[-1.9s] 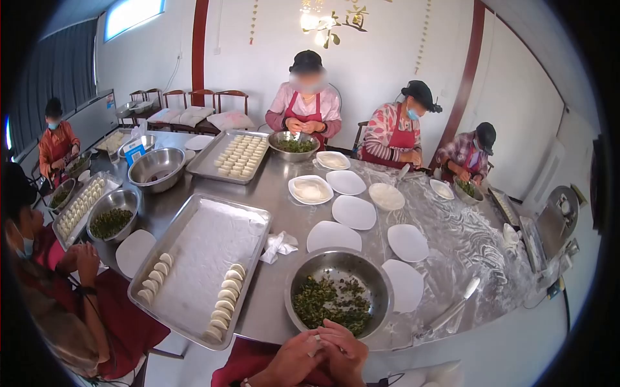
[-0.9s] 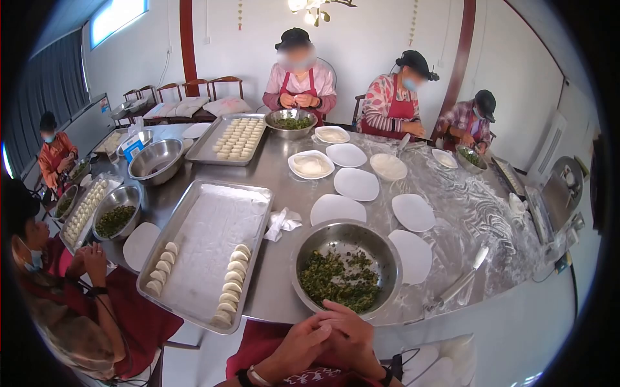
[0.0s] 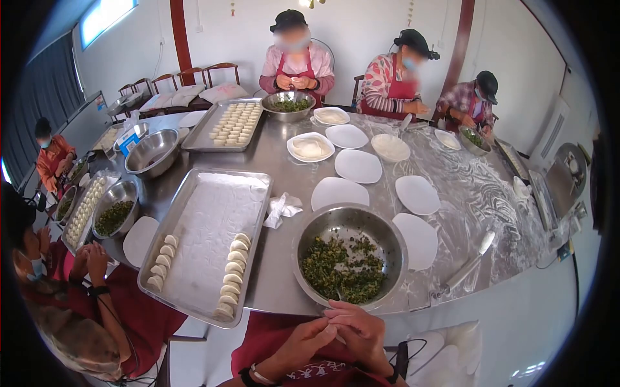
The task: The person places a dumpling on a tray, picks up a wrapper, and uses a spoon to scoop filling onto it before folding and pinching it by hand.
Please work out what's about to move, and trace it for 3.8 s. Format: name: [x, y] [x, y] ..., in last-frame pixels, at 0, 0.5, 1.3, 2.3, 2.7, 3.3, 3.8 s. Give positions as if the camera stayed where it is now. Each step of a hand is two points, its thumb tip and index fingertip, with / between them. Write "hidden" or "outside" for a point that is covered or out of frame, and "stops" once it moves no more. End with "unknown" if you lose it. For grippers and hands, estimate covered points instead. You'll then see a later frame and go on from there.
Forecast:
folded white dumpling: hidden hidden hidden hidden [337, 292] [331, 279] [317, 281]
left hand: [332, 329]/[344, 329] [331, 328]/[341, 334] [324, 328]/[339, 332] [316, 306]/[337, 304] [321, 285]/[341, 283] [337, 283]/[338, 263] [314, 287]/[324, 261]
right hand: [331, 326]/[331, 318] [327, 328]/[329, 320] [319, 333]/[322, 324] [329, 313]/[327, 297] [328, 300]/[336, 271] [327, 282]/[335, 254] [344, 284]/[342, 265]

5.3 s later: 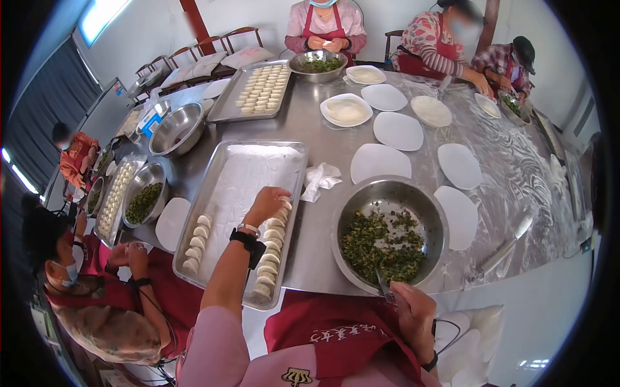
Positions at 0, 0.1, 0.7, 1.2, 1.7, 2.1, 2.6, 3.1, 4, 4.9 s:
steel bowl of green filling: [389, 235] [389, 235] [389, 235] [389, 235] [389, 235] [389, 235] [362, 230] [361, 227] [366, 227] [372, 228]
flat metal filling spatula: [384, 286] [384, 287] [381, 284] [378, 285] [369, 280] stops
empty white plate: [381, 164] [381, 164] [381, 164] [381, 164] [381, 164] [381, 164] [381, 164] [381, 162] [405, 133] [413, 120]
left hand: [281, 203]/[290, 196] [281, 201]/[290, 195] [277, 204]/[286, 197] [276, 205]/[287, 197] [279, 199]/[284, 186] [321, 270]/[324, 261] [326, 259]/[321, 249] [327, 254]/[322, 242] [336, 253]/[329, 239] [333, 256]/[325, 244]
right hand: [399, 295]/[396, 285] [399, 295]/[396, 286] [398, 298]/[395, 288] [401, 304]/[401, 290] [440, 287]/[441, 276] [438, 271]/[440, 262] [413, 250]/[416, 255] [405, 182]/[406, 188] [415, 153]/[415, 154] [454, 161]/[447, 158]

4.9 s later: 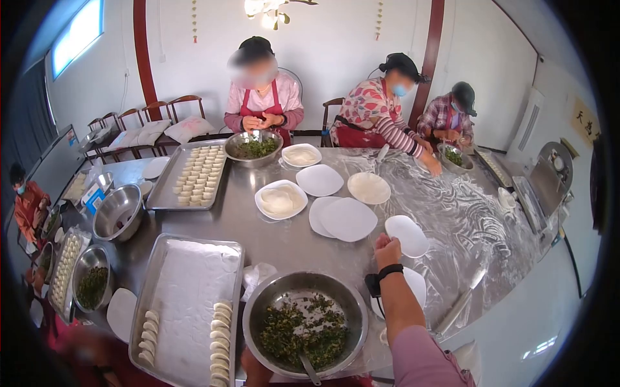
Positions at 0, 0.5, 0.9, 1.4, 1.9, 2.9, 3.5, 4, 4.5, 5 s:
empty white plate: [406, 236] [367, 215] [354, 222] [335, 213] stops
white rounded-square plate: [281, 199] [281, 199] [281, 199] [281, 199] [286, 201] [277, 203] [253, 200] [144, 301] [121, 316] [148, 305]
pile of dumpling wrappers: [280, 199] [280, 199] [280, 199] [280, 199] [286, 200] [277, 202] [252, 199] [141, 303] [117, 310] [119, 310]
left hand: [278, 349]/[268, 339] [283, 351]/[273, 339] [287, 347]/[277, 335] [287, 347]/[276, 334] [277, 353]/[278, 348] [278, 351]/[266, 340] [271, 355]/[266, 346] [126, 339]/[113, 329] [125, 316]/[109, 303] [125, 314]/[119, 309]
right hand: [393, 237]/[386, 235] [364, 229]/[359, 233] [351, 239]/[345, 243] [322, 232]/[319, 237] [303, 213]/[301, 213] [288, 217]/[289, 215] [281, 205]/[279, 208] [157, 298]/[160, 300] [127, 316]/[130, 316] [157, 293]/[163, 297]

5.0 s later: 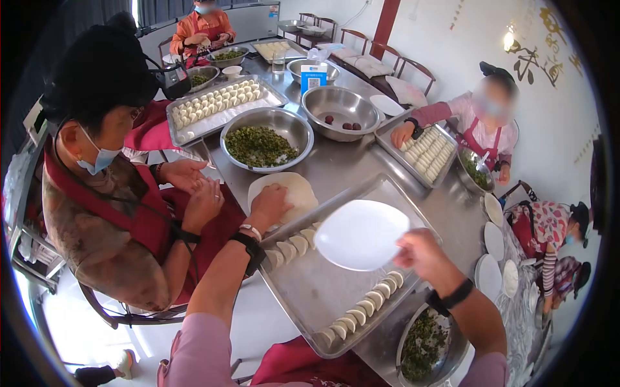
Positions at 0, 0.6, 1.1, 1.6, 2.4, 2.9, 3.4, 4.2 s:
flat metal filling spatula: [398, 372] [398, 372] [398, 372] [398, 372] [389, 359] [443, 352] [424, 343] [437, 346]
white rounded-square plate: [362, 235] [492, 255] [467, 253] stops
round dumpling wrapper: hidden hidden hidden [381, 329] [402, 355] [405, 353] [405, 354] [416, 349]
left hand: [290, 205]/[285, 194] [286, 203]/[283, 188] [296, 201]/[286, 192] [381, 331]/[382, 321] [404, 353]/[407, 347] [408, 349]/[411, 345] [406, 343]/[410, 345] [418, 342]/[421, 338]
right hand: [399, 240]/[395, 245] [500, 273]/[496, 274] [473, 271]/[471, 271] [497, 323]/[493, 320] [399, 375]/[403, 369] [461, 361]/[461, 358] [442, 348]/[440, 345] [460, 355]/[458, 351]

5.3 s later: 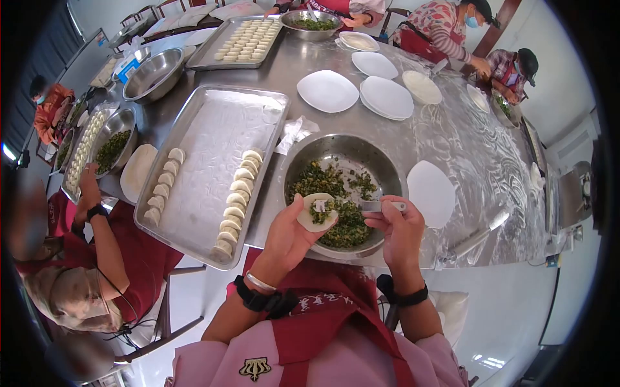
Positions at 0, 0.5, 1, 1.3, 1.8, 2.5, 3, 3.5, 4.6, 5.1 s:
flat metal filling spatula: [370, 206] [369, 210] [366, 213] [363, 205] [328, 207] [379, 204] [323, 201] [339, 228] [356, 222] [375, 214]
round dumpling wrapper: [318, 212] [317, 216] [322, 224] [322, 212] [320, 204] [310, 200] [323, 209] [304, 202] [317, 230] [312, 225]
left hand: [298, 194]/[322, 193] [296, 197]/[322, 196] [301, 202]/[330, 206] [287, 194]/[328, 193] [274, 189]/[322, 178] [264, 187]/[316, 180] [268, 187]/[332, 183] [261, 184]/[312, 180] [286, 203]/[329, 211] [286, 203]/[323, 209]
right hand: [388, 202]/[382, 198] [388, 202]/[381, 199] [385, 201]/[379, 200] [389, 204]/[383, 199] [363, 211]/[357, 208] [406, 218]/[398, 211] [346, 254]/[344, 248] [383, 260]/[383, 253] [390, 203]/[381, 204] [412, 210]/[405, 207]

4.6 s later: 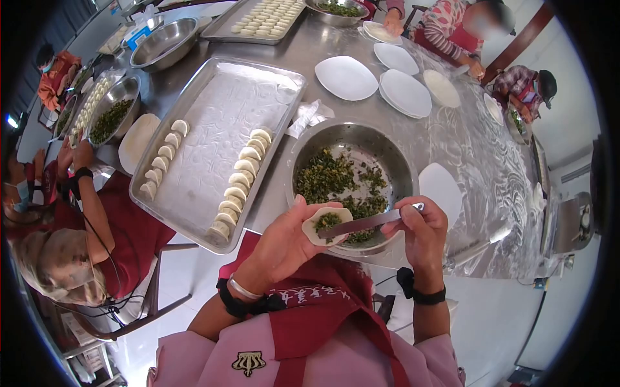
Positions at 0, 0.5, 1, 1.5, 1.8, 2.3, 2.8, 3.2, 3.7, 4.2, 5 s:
flat metal filling spatula: [370, 222] [390, 215] [355, 248] [369, 259] stops
round dumpling wrapper: [327, 225] [321, 219] [337, 220] [347, 232] [349, 235] [349, 210] [351, 215] [355, 224] [348, 213] [349, 215] [350, 221]
left hand: [297, 192]/[341, 205] [297, 192]/[334, 202] [318, 195]/[349, 202] [353, 240]/[362, 215] [359, 249]/[359, 213] [348, 215]/[352, 190] [345, 224]/[345, 196] [349, 233]/[352, 206] [341, 219]/[348, 199] [340, 220]/[343, 198] [342, 229]/[348, 208]
right hand: [407, 206]/[397, 205] [427, 215]/[420, 212] [352, 264]/[354, 249] [358, 245]/[363, 238] [359, 235]/[364, 228] [370, 222]/[377, 202] [362, 230]/[370, 210] [361, 229]/[366, 217] [360, 224]/[375, 198] [357, 223]/[365, 212] [354, 230]/[362, 210]

